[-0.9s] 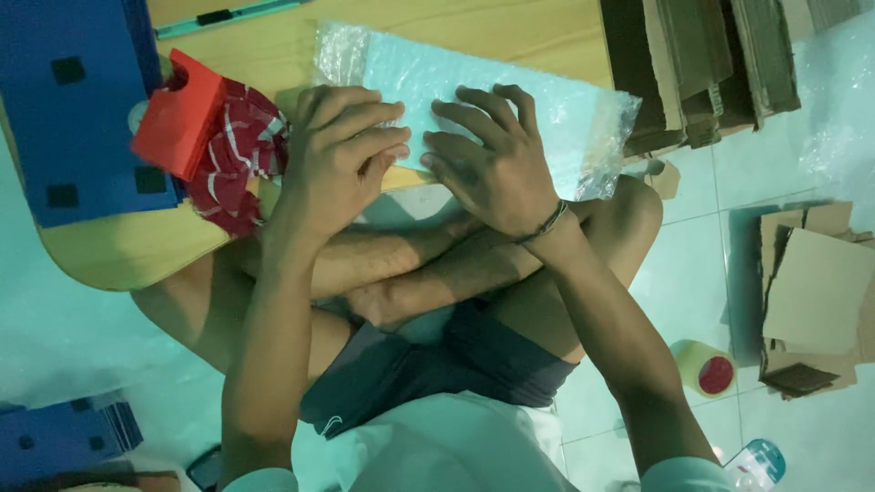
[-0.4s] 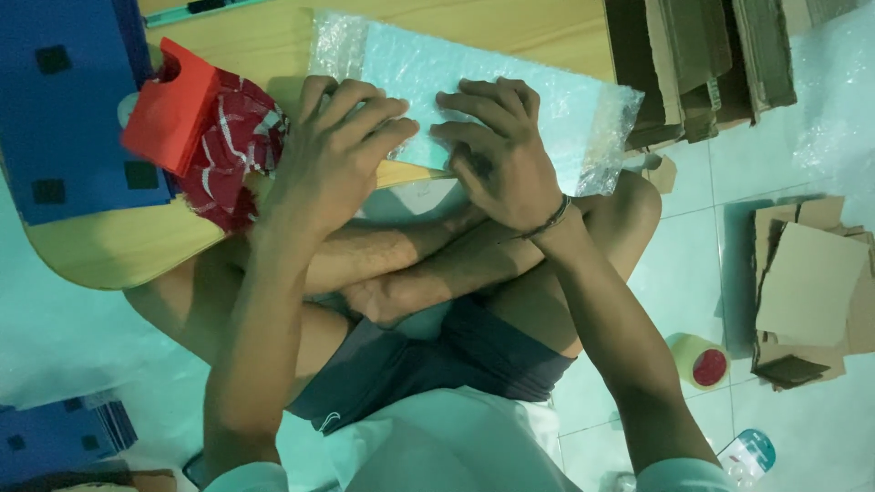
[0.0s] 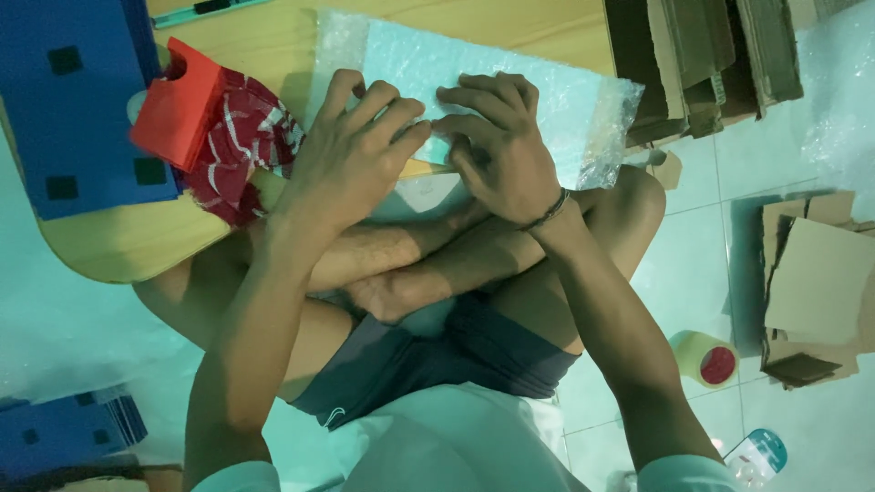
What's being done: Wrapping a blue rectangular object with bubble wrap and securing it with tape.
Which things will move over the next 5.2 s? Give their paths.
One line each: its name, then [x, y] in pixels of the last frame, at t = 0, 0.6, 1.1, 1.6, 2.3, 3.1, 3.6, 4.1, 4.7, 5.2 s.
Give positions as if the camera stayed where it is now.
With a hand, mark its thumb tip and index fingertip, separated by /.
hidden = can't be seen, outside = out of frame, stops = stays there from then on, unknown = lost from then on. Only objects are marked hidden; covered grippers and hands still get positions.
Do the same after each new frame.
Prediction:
small piece of clear tape: hidden hidden hidden hidden [445, 128] [412, 138] [406, 141] [421, 162] [434, 172] [425, 172]
left hand: [409, 138]/[424, 121] [414, 122]/[431, 99] [412, 112]/[436, 98] [448, 132]/[441, 109] [436, 126]/[440, 133] [409, 146]/[406, 132] [407, 141]/[395, 143] [416, 170]/[417, 164] [419, 179]/[427, 183] [413, 178]/[411, 152]
right hand: [452, 153]/[436, 131] [455, 130]/[449, 115] [454, 123]/[452, 114] [470, 115]/[462, 99] [457, 133]/[453, 106] [442, 143]/[435, 128] [440, 144]/[435, 128] [439, 142]/[436, 125] [419, 181]/[413, 122] [419, 180]/[417, 123]

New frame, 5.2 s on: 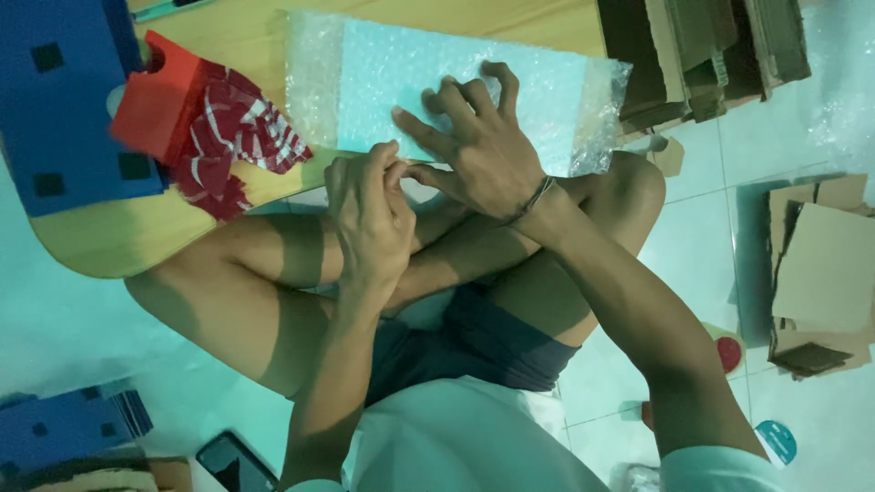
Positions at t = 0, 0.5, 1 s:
left hand: [396, 168]/[392, 141] [417, 165]/[398, 125] [409, 164]/[398, 127]
right hand: [403, 171]/[398, 111] [407, 173]/[402, 109] [408, 156]/[415, 126]

